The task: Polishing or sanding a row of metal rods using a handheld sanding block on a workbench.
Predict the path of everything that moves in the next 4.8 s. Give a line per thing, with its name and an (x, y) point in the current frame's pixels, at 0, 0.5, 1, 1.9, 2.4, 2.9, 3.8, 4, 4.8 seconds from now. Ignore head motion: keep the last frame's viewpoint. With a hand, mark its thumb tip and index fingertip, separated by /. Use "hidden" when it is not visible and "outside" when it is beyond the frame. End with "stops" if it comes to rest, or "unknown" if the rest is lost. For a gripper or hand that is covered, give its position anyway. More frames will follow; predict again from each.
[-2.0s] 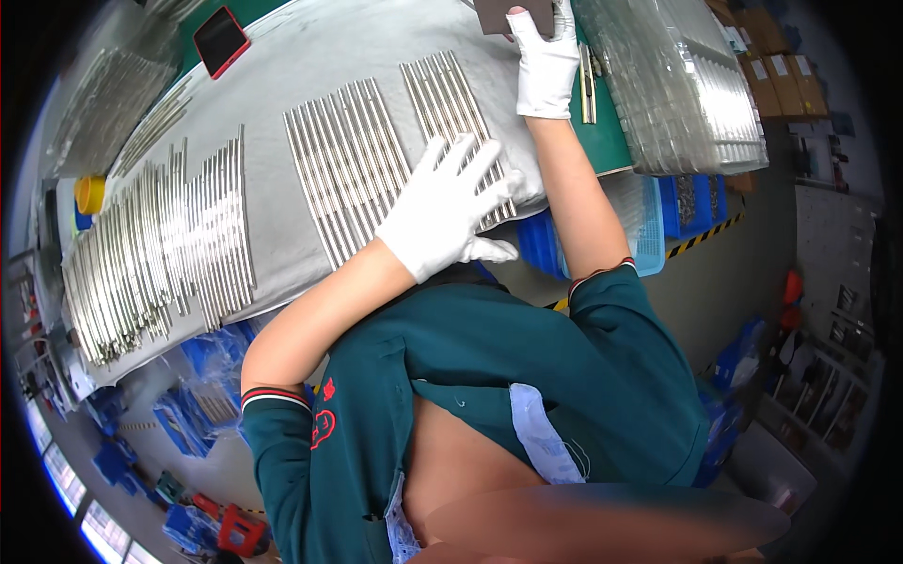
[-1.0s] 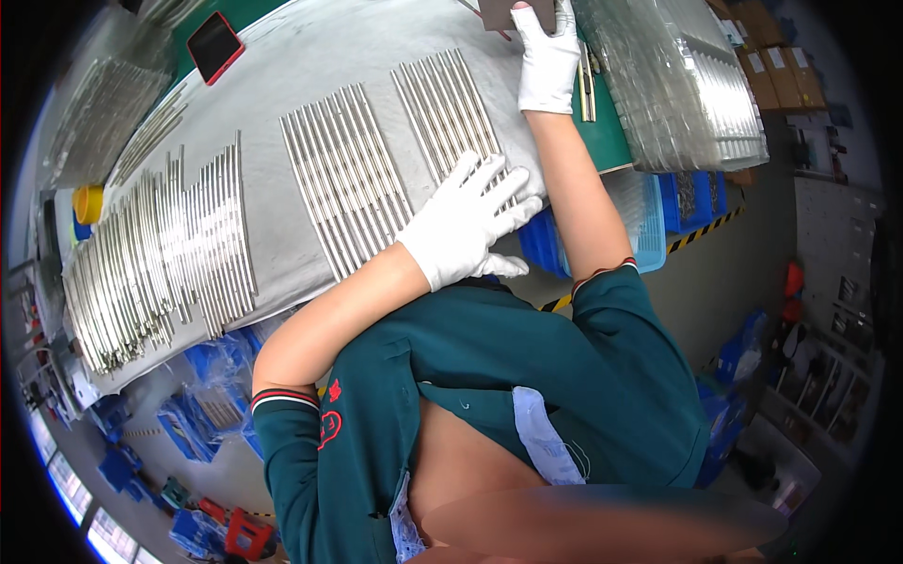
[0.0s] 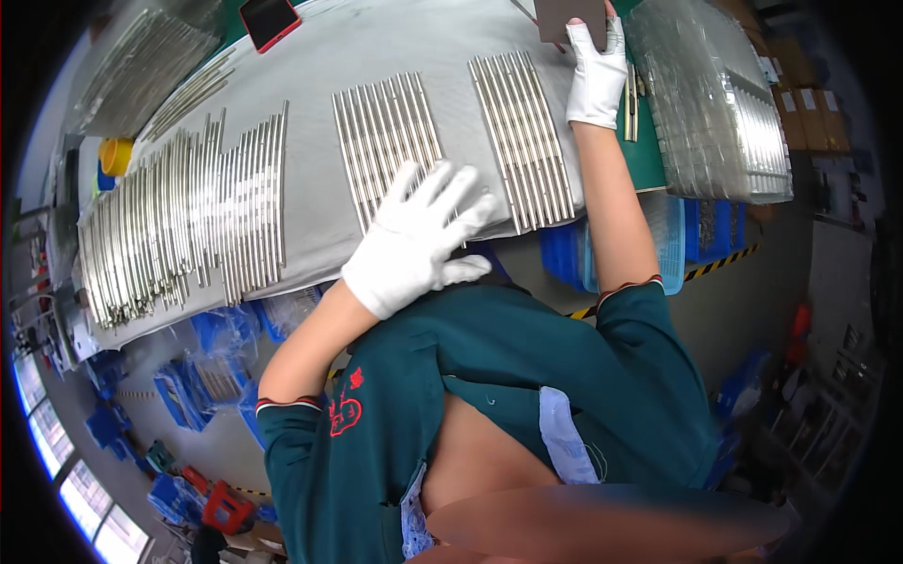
dark grey sanding block: (569, 18) (566, 17) (569, 17) (564, 7) (565, 13) (566, 20) (570, 23) (566, 29) (562, 35)
row of shiny metal rods: (449, 148) (444, 151) (444, 153) (465, 149) (476, 149) (478, 152) (474, 153) (465, 151) (454, 157)
left hand: (481, 271)/(491, 201) (486, 272)/(498, 197) (451, 282)/(455, 208) (463, 272)/(452, 188) (402, 166)/(383, 117) (465, 107)/(471, 66) (447, 118)/(460, 91) (419, 122)/(434, 94) (439, 138)/(454, 98)

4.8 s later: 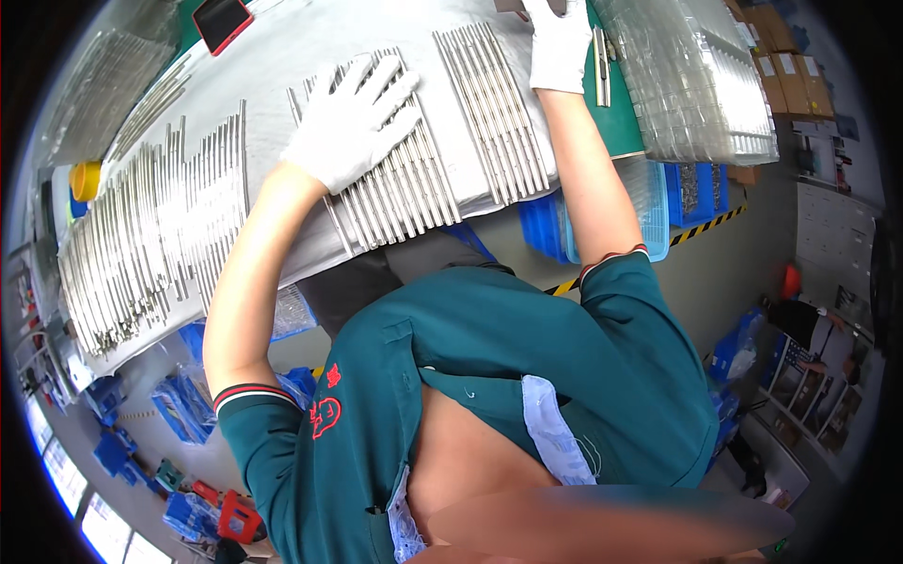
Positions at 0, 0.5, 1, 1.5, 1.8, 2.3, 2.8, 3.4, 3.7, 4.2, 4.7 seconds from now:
dark grey sanding block: (525, 6) (520, 3) (520, 1) outside outside outside outside (464, 24) (470, 76) (452, 91) (499, 56)
row of shiny metal rods: (420, 138) (418, 137) (417, 130) (402, 132) stops
left hand: (402, 120)/(415, 78) (452, 107)/(457, 64) (509, 125)/(510, 76) (456, 189)/(437, 122) (474, 225)/(467, 150) (485, 227)/(476, 153) (489, 200)/(483, 154) (492, 206)/(488, 181) (498, 216)/(481, 199) (506, 220)/(481, 198) (504, 221)/(486, 194)
right hand: outside outside outside outside outside outside outside (488, 45)/outside (488, 85)/(458, 41) (486, 93)/(451, 57) (526, 73)/(502, 28)

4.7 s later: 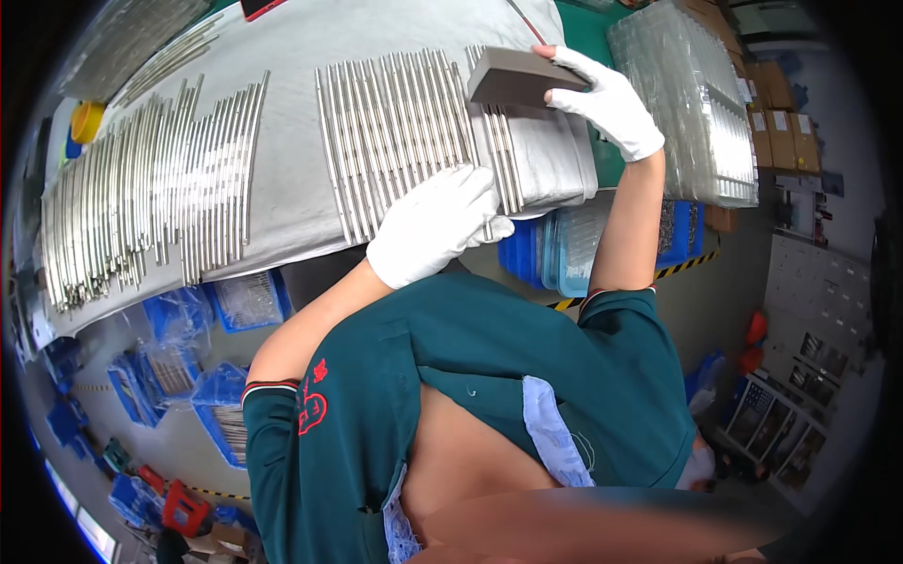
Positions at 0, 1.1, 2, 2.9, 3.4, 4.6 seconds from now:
dark grey sanding block: (522, 79) (545, 114) (505, 119) (531, 88) (533, 57) (536, 58)
left hand: (502, 232)/(489, 204) (505, 232)/(486, 198) (496, 233)/(483, 204) (504, 231)/(487, 207) (491, 221)/(497, 185) (348, 147)/(333, 128)
right hand: (544, 99)/(529, 54) (562, 138)/(549, 89) (528, 133)/(508, 91) (541, 100)/(532, 54) (558, 77)/(548, 59) (551, 76)/(552, 54)

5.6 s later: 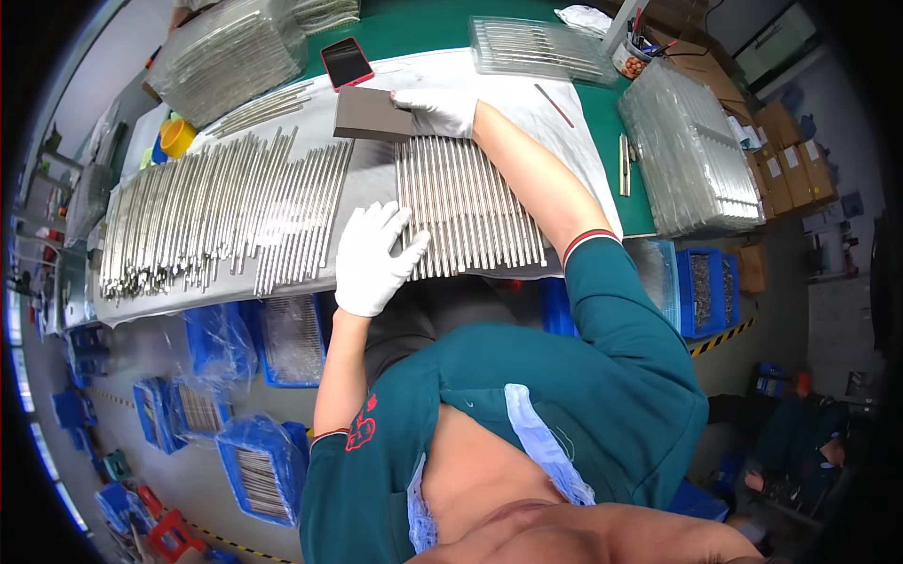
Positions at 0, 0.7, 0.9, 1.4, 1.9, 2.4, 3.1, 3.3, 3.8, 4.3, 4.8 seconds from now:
dark grey sanding block: (372, 114) (444, 94) (452, 94) (489, 63) (487, 67) (473, 87) (461, 171) (496, 160) (493, 167) (469, 176) (469, 170)
left hand: (422, 239)/(402, 212) (422, 233)/(402, 211) (430, 238)/(410, 214) (457, 278)/(464, 232) (470, 278)/(467, 238) (489, 282)/(477, 244) (504, 282)/(487, 253) (505, 284)/(489, 257) (508, 278)/(493, 253) (508, 280)/(490, 263) (506, 277)/(491, 252)
right hand: (390, 93)/(369, 101) (468, 80)/(452, 85) (471, 85)/(457, 89) (506, 69)/(496, 56) (501, 72)/(494, 62) (486, 102)/(491, 66) (486, 178)/(464, 145) (506, 169)/(483, 139) (510, 177)/(491, 142) (495, 181)/(474, 148) (491, 181)/(474, 143)

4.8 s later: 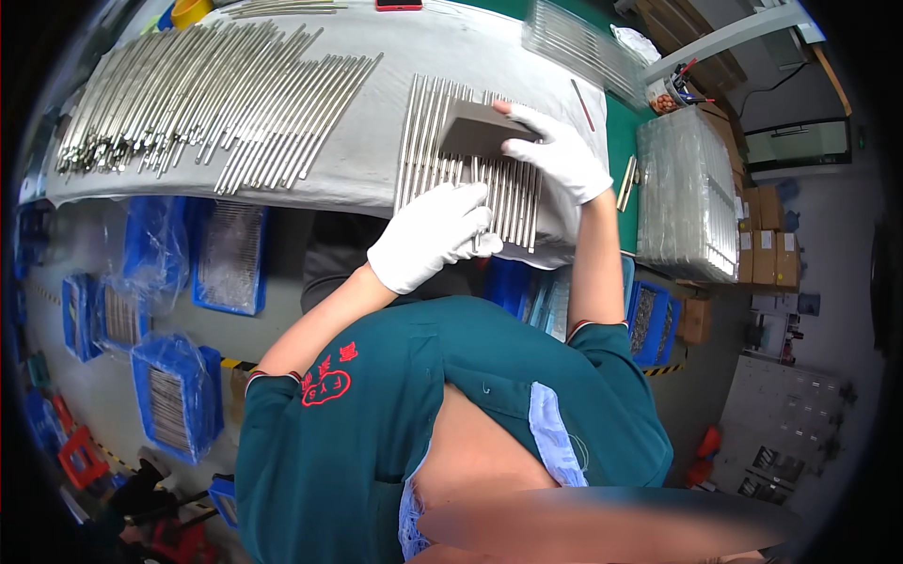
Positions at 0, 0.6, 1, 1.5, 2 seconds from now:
dark grey sanding block: (485, 131) (511, 136) (489, 124) (464, 134) (584, 63)
left hand: (488, 248)/(483, 218) (489, 250)/(487, 216) (486, 245)/(484, 207) (483, 252)/(473, 211) (468, 264)/(473, 198)
right hand: (506, 149)/(500, 107) (524, 149)/(520, 110) (506, 142)/(499, 101) (490, 148)/(480, 107) (584, 74)/(609, 59)

